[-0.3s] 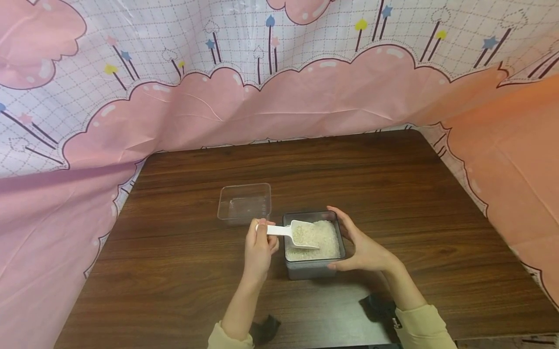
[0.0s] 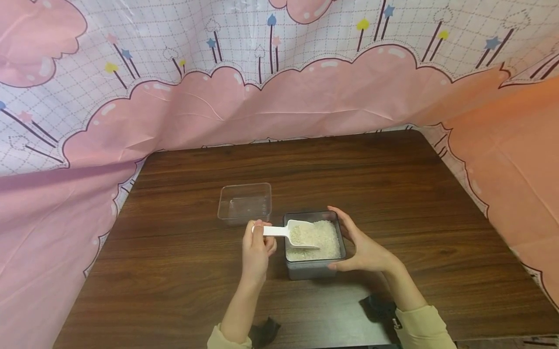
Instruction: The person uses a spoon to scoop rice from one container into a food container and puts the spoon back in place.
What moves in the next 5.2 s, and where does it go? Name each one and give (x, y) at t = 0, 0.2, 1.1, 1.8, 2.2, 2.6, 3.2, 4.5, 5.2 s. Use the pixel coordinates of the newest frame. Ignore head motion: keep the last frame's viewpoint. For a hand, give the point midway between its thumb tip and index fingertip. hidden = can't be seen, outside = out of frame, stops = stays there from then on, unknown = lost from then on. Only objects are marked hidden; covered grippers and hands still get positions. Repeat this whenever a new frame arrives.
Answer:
white plastic scoop: (290, 232) (289, 232) (289, 230) (281, 223) (266, 213) (247, 204) (235, 201) (243, 202) (247, 201)
left hand: (270, 223) (268, 223) (264, 224) (255, 220) (240, 212) (222, 206) (213, 201) (226, 197) (238, 192)

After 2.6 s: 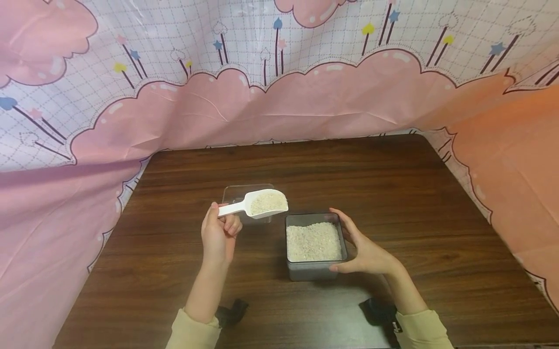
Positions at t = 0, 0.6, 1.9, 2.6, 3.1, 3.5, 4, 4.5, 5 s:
white plastic scoop: (251, 205) (238, 201) (246, 203) (250, 201) (252, 196) (252, 195) (270, 210) (290, 226) (296, 229)
left hand: (226, 205) (217, 200) (230, 197) (242, 192) (250, 189) (232, 192) (244, 207) (267, 218) (282, 218)

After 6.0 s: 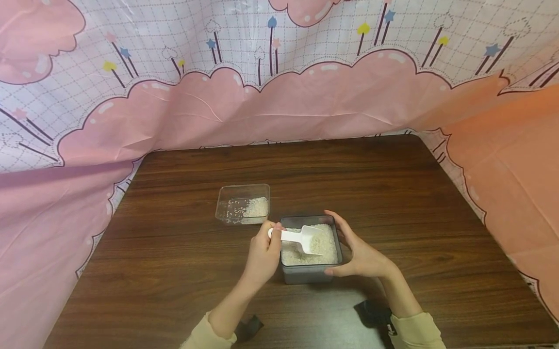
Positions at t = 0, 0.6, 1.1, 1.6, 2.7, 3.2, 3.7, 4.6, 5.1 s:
white plastic scoop: (300, 238) (299, 239) (298, 237) (296, 236) (288, 229) (278, 217) (259, 199) (229, 195) (227, 201)
left hand: (286, 228) (285, 228) (282, 228) (276, 229) (263, 227) (251, 216) (233, 202) (210, 196) (210, 199)

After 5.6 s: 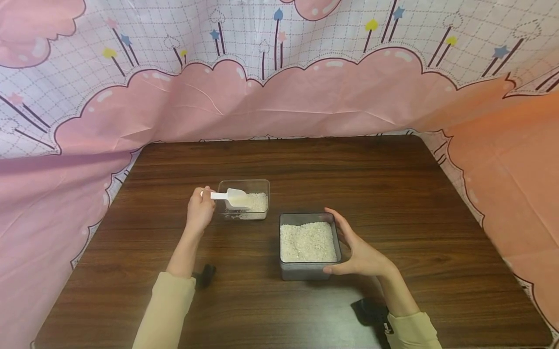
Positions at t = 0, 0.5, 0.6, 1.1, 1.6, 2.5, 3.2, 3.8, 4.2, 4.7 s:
white plastic scoop: (228, 197) (239, 195) (242, 193) (242, 190) (250, 194) (280, 217) (293, 227) (295, 232) (298, 233) (300, 232)
left hand: (217, 190) (240, 187) (244, 189) (237, 183) (232, 187) (263, 202) (288, 211) (286, 216) stops

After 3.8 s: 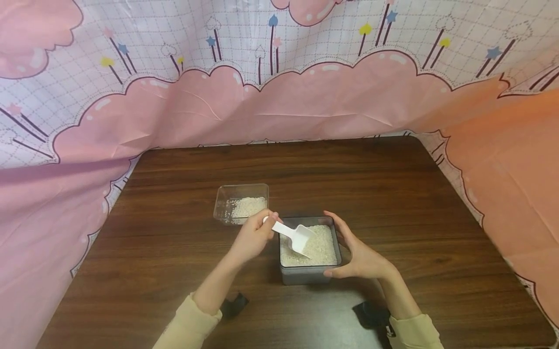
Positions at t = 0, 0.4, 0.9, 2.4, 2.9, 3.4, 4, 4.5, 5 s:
white plastic scoop: (293, 235) (296, 236) (298, 235) (287, 229) (277, 220) (247, 205) (216, 195) (215, 200) (215, 202)
left hand: (284, 219) (286, 221) (283, 221) (264, 220) (251, 215) (221, 206) (195, 200) stops

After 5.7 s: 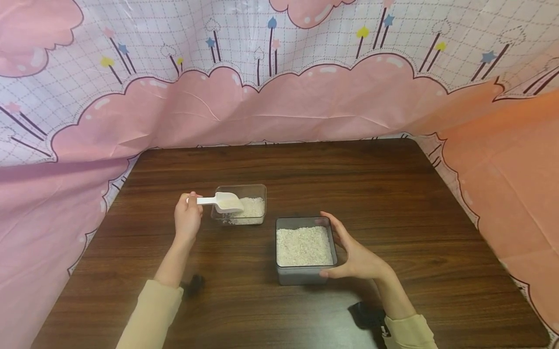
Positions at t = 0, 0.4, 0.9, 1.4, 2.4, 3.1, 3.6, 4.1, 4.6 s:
white plastic scoop: (217, 201) (220, 198) (238, 193) (246, 200) (277, 223) (289, 232) (289, 235) (291, 238) (293, 240)
left hand: (203, 195) (212, 188) (223, 184) (220, 192) (267, 208) (285, 217) (281, 223) (279, 224) (277, 228)

